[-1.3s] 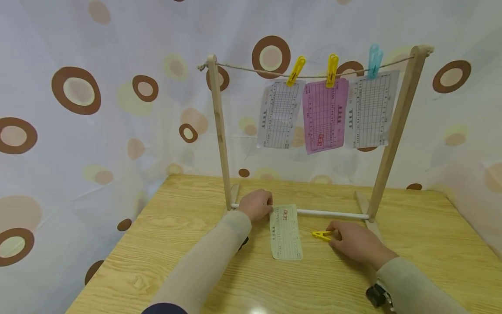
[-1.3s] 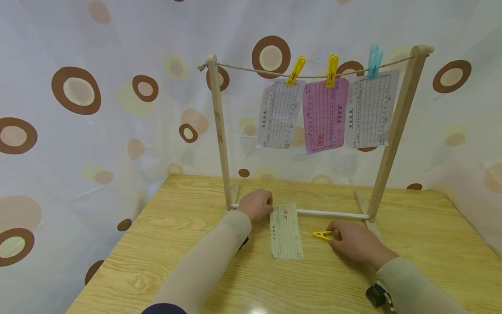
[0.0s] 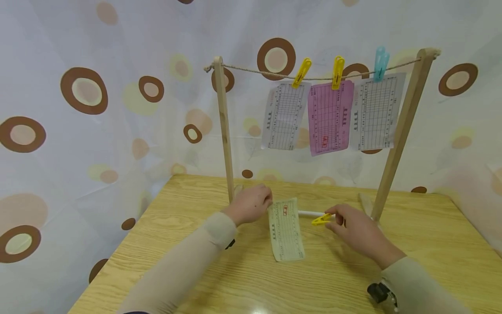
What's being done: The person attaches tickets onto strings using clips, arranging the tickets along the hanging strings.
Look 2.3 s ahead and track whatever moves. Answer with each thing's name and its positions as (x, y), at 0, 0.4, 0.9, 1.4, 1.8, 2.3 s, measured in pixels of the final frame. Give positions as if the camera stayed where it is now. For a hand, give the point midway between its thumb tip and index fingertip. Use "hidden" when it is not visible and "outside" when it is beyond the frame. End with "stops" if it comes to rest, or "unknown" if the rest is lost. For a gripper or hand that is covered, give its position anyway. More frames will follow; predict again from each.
pale yellow paper ticket: (286, 230) (283, 228) (276, 213) (259, 182) (250, 155) (244, 116)
yellow plastic clip: (322, 219) (318, 208) (309, 183) (305, 145) (292, 110) (271, 68)
left hand: (276, 201) (276, 199) (272, 188) (256, 158) (245, 128) (238, 86)
right hand: (327, 216) (324, 205) (318, 181) (314, 149) (303, 111) (285, 66)

